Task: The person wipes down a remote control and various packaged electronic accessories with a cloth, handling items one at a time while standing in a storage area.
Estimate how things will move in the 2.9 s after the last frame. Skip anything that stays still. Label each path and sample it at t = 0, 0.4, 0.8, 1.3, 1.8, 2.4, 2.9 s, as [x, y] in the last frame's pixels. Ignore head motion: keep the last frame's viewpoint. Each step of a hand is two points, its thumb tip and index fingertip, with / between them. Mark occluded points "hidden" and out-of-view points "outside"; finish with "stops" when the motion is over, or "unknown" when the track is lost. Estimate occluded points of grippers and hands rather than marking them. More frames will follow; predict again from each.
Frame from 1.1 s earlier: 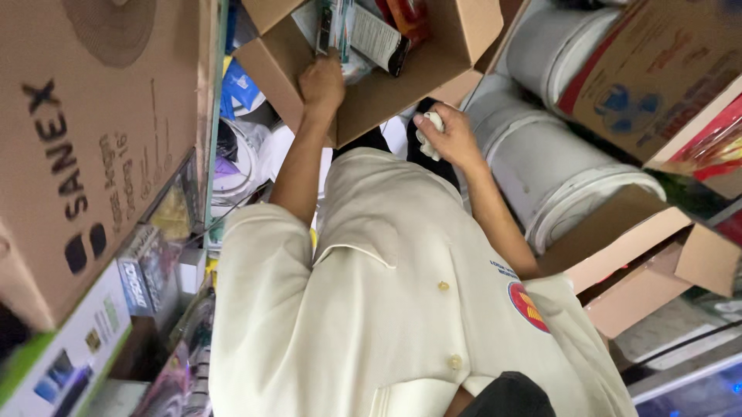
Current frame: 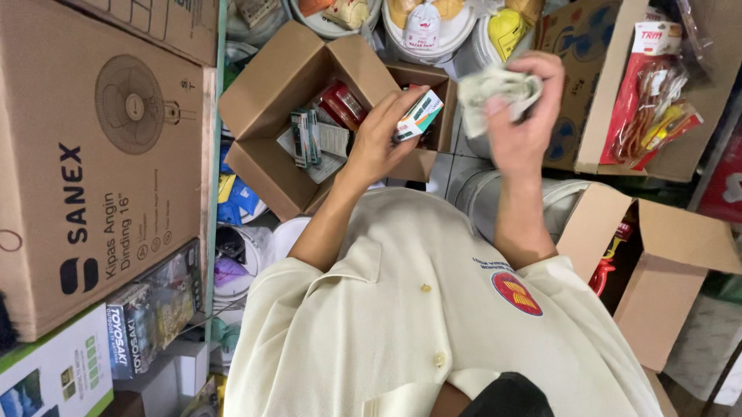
white and teal product box: [417, 116] [415, 134] [414, 140] [420, 131] [414, 125] [398, 143] [410, 137]
crumpled off-white cloth: [496, 97] [451, 121] [457, 131] [447, 111] [445, 127] [412, 121] [408, 112]
left hand: [415, 138]/[417, 91] [426, 148]/[420, 113] [400, 118]/[428, 114] [403, 127]/[416, 120] [396, 125]/[409, 115] [358, 85]/[394, 87] [370, 74]/[410, 76]
right hand: [484, 101]/[501, 82] [457, 116]/[459, 100] [452, 116]/[463, 109] [440, 117]/[439, 98] [437, 133]/[433, 112] [415, 125]/[412, 110] [417, 131]/[413, 109]

